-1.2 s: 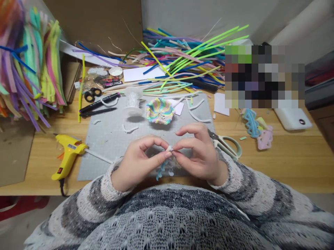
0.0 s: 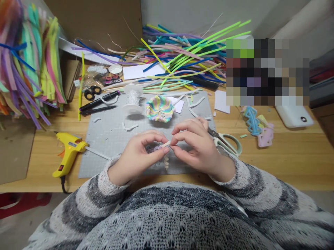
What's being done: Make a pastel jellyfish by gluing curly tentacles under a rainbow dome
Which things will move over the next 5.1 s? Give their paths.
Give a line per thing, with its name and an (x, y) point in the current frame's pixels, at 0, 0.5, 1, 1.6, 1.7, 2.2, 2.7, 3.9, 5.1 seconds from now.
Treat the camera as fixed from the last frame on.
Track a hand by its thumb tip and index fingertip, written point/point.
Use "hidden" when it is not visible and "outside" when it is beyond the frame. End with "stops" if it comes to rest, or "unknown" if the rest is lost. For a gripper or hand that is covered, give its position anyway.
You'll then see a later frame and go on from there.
bunch of curly pastel pipe-cleaner tentacles: (165, 154) (165, 155) (167, 155) (167, 153) (166, 154) (166, 154) (166, 154) (166, 167) (167, 161)
left hand: (170, 148)/(170, 146) (168, 146)/(168, 149) (169, 147)/(169, 150) (168, 145)/(169, 149) (168, 145)/(169, 148) (168, 145)/(168, 147) (168, 146)/(167, 148) (175, 157)/(173, 160) (172, 153)/(171, 155)
right hand: (172, 144)/(173, 146) (171, 144)/(171, 145) (173, 144)/(174, 147) (173, 145)/(173, 146) (173, 145)/(172, 146) (172, 146)/(171, 146) (172, 151)/(170, 151) (177, 152)/(176, 154) (174, 148)/(173, 148)

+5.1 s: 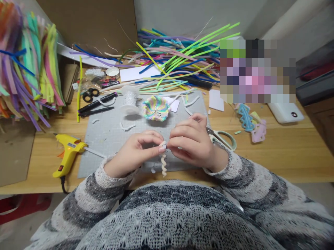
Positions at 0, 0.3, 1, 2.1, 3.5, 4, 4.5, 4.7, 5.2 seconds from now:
bunch of curly pastel pipe-cleaner tentacles: (162, 157) (160, 158) (163, 159) (162, 158) (160, 151) (158, 150) (156, 148) (158, 148) (159, 151)
left hand: (167, 149)/(167, 152) (167, 148)/(166, 153) (168, 149)/(166, 154) (164, 150)/(171, 149) (161, 143)/(161, 142) (161, 142)/(161, 141) (158, 139)/(158, 139) (160, 141)/(161, 141) (162, 146)/(163, 147)
right hand: (170, 145)/(168, 145) (168, 145)/(168, 146) (169, 144)/(171, 145) (165, 151)/(158, 143) unknown

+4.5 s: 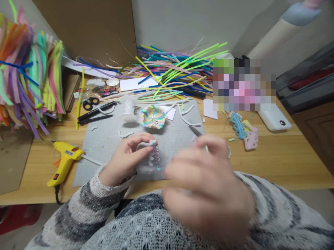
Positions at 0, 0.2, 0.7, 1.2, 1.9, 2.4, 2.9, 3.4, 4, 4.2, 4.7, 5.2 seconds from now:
bunch of curly pastel pipe-cleaner tentacles: (153, 156) (154, 156) (156, 158) (157, 159) (157, 163) (158, 164) (158, 155) (159, 164) (158, 166) (157, 166) (159, 167) (153, 154)
left hand: (155, 147)/(155, 147) (157, 149)/(158, 149) (159, 153)/(159, 154) (160, 154)/(160, 155) (161, 156)/(159, 158) (162, 156)/(161, 159) (159, 152)/(160, 148) (162, 157)/(164, 155) (162, 159)/(164, 161) (162, 159)/(163, 160) (163, 161)/(164, 162) (155, 150)/(158, 152)
right hand: (174, 189)/(166, 188) (166, 146)/(164, 144) (164, 151)/(163, 151) (164, 151)/(164, 152) (164, 152)/(164, 152) (164, 153)/(166, 157) (165, 151)/(168, 157) (165, 152)/(161, 151) (166, 154)/(167, 157) (166, 154)/(166, 156) (166, 159)/(166, 160) (171, 160)/(159, 149)

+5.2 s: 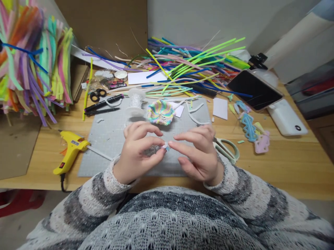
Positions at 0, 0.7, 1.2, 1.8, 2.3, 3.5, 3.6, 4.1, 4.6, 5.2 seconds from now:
bunch of curly pastel pipe-cleaner tentacles: (161, 149) (159, 148) (164, 147) stops
right hand: (180, 157)/(168, 144) (173, 157)/(163, 145) (173, 146)/(172, 144) (169, 147)/(173, 146) (169, 148)/(170, 144) (167, 151)/(169, 145) (167, 151)/(169, 145) (168, 151)/(170, 144) (169, 150)/(170, 142) (167, 153)/(167, 146)

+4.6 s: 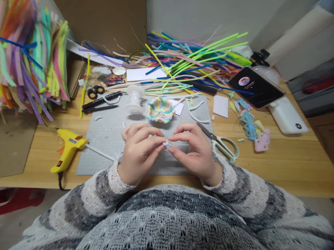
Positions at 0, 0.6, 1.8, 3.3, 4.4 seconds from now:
bunch of curly pastel pipe-cleaner tentacles: (166, 145) (166, 147) (169, 159) (167, 153) (164, 146)
left hand: (163, 142)/(166, 143) (164, 145)/(167, 146) (172, 150)/(172, 152) (165, 142)/(169, 141) (165, 136)/(166, 133)
right hand: (168, 148)/(169, 140) (167, 152)/(167, 144) (174, 145)/(173, 144) (172, 143)/(162, 142) (170, 136)/(168, 136)

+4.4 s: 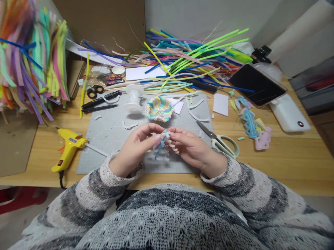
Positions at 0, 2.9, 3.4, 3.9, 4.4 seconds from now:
bunch of curly pastel pipe-cleaner tentacles: (163, 144) (163, 158) (163, 160) stops
yellow hot glue gun: (72, 144) (116, 178) (123, 176) stops
left hand: (163, 135)/(165, 131) (117, 182)/(128, 171) (132, 179)/(138, 175) (133, 178)/(137, 179) (133, 177)/(136, 179)
right hand: (168, 135)/(167, 135) (166, 151)/(164, 143) (164, 154)/(164, 147) stops

